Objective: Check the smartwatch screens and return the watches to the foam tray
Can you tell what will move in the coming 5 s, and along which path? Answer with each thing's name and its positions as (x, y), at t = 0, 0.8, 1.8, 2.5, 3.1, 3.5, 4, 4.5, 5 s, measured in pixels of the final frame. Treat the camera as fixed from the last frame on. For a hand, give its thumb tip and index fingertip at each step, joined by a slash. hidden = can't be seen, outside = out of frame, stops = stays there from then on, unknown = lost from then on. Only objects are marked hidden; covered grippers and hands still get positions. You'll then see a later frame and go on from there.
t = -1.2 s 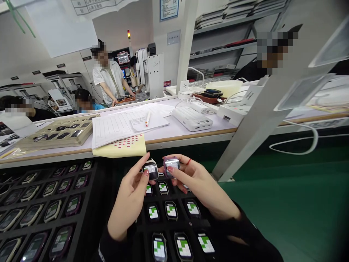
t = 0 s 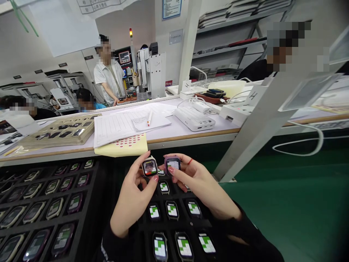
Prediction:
white smartwatch: (149, 167) (146, 164) (148, 166) (147, 165) (146, 166) (147, 166) (149, 167) (148, 167) (146, 192)
purple smartwatch: (173, 166) (171, 160) (173, 161) (173, 160) (170, 160) (170, 161) (170, 162) (171, 164) (180, 174)
left hand: (157, 175)/(148, 153) (154, 170)/(141, 149) (154, 170)/(144, 150) (153, 170)/(142, 150) (150, 167)/(143, 150) (147, 164)/(143, 149) (154, 170)/(145, 150) (151, 167)/(145, 151) (151, 192)/(141, 167)
right hand: (167, 166)/(163, 157) (172, 169)/(165, 150) (171, 164)/(166, 149) (179, 153)/(167, 150) (173, 162)/(164, 150) (170, 165)/(163, 151) (170, 168)/(163, 152) (171, 162)/(163, 153) (183, 182)/(173, 159)

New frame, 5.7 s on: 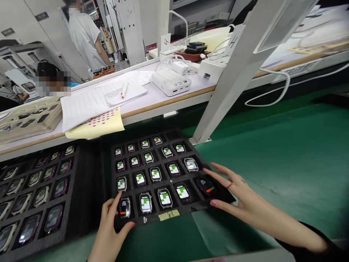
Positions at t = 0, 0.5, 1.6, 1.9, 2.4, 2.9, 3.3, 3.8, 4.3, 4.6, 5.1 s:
white smartwatch: (125, 208) (114, 197) stops
white smartwatch: (146, 203) (146, 203) (136, 194) (136, 184) (148, 175) (149, 176) (148, 174) (146, 176) (146, 176) (145, 175) (145, 178)
black foam tray: (156, 171) (151, 166) (148, 163) stops
left hand: (127, 214)/(119, 191) (125, 210)/(123, 190) (137, 200)/(140, 187) (138, 190)/(141, 172) (146, 173)/(146, 162) (147, 173)/(151, 165) (151, 180)/(148, 164) (150, 182)/(148, 166) (150, 183)/(149, 167) (149, 181)/(149, 166) (144, 178)/(149, 170)
right hand: (211, 195)/(204, 169) (197, 192)/(200, 164) (144, 180)/(132, 170) (148, 175)/(140, 165) (156, 184)/(148, 168) (154, 176)/(149, 173) (153, 174)/(152, 175) (152, 177)/(149, 178) (153, 178)/(148, 179) (154, 181)/(146, 177) (154, 183)/(145, 172)

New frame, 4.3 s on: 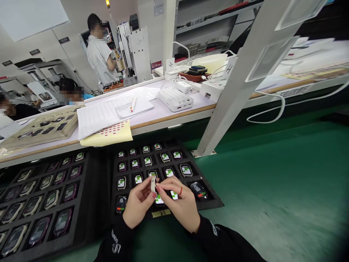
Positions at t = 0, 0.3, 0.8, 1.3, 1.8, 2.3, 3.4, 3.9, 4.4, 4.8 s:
left hand: (156, 192)/(155, 176) (156, 190)/(155, 175) (151, 186)/(155, 180) (156, 191)/(156, 179) (157, 192)/(157, 178) (158, 193)/(158, 179) (159, 193)/(157, 178) (158, 195)/(160, 181) (157, 193)/(159, 180) (151, 188)/(153, 177)
right hand: (159, 187)/(155, 187) (160, 190)/(153, 185) (160, 192)/(153, 180) (162, 185)/(158, 186) (161, 186)/(158, 186) (162, 187)/(161, 193) (162, 187)/(160, 191) (162, 189)/(163, 195) (164, 190)/(158, 190) (163, 195)/(150, 182)

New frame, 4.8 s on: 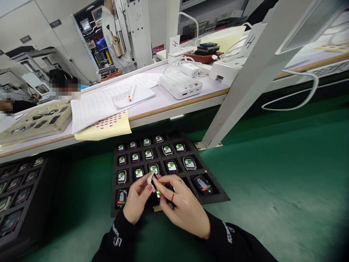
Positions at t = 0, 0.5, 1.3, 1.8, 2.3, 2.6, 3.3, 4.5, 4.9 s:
white smartwatch: (152, 183) (157, 184) (158, 186) (156, 187) (158, 186) (154, 185) (149, 185) (147, 179) (137, 170)
dark purple smartwatch: (177, 189) (177, 189) (177, 189) (177, 189) (177, 189) (177, 189) (177, 189) (176, 191) (169, 176)
left hand: (151, 184)/(153, 171) (156, 191)/(158, 175) (155, 190)/(158, 175) (155, 194)/(158, 175) (161, 197)/(156, 174) (159, 197)/(153, 173) (155, 193)/(150, 175) (154, 190)/(149, 168) (143, 178)/(139, 157)
right hand: (164, 191)/(149, 179) (161, 185)/(160, 182) (163, 182)/(162, 181) (162, 185)/(162, 184) (162, 184)/(157, 181) (163, 185)/(153, 179) (181, 175)/(187, 189) (173, 181)/(178, 192) (167, 163)/(165, 170)

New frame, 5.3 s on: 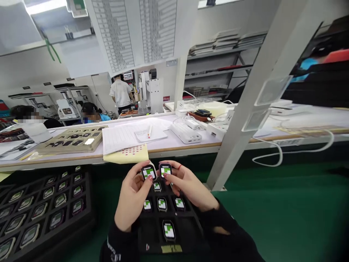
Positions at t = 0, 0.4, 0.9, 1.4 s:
dark purple smartwatch: (166, 172) (161, 160) stops
left hand: (152, 175)/(148, 161) (145, 167)/(147, 160) (150, 166)/(151, 160) (149, 165)/(150, 160)
right hand: (162, 171)/(160, 164) (159, 161)/(155, 159) stops

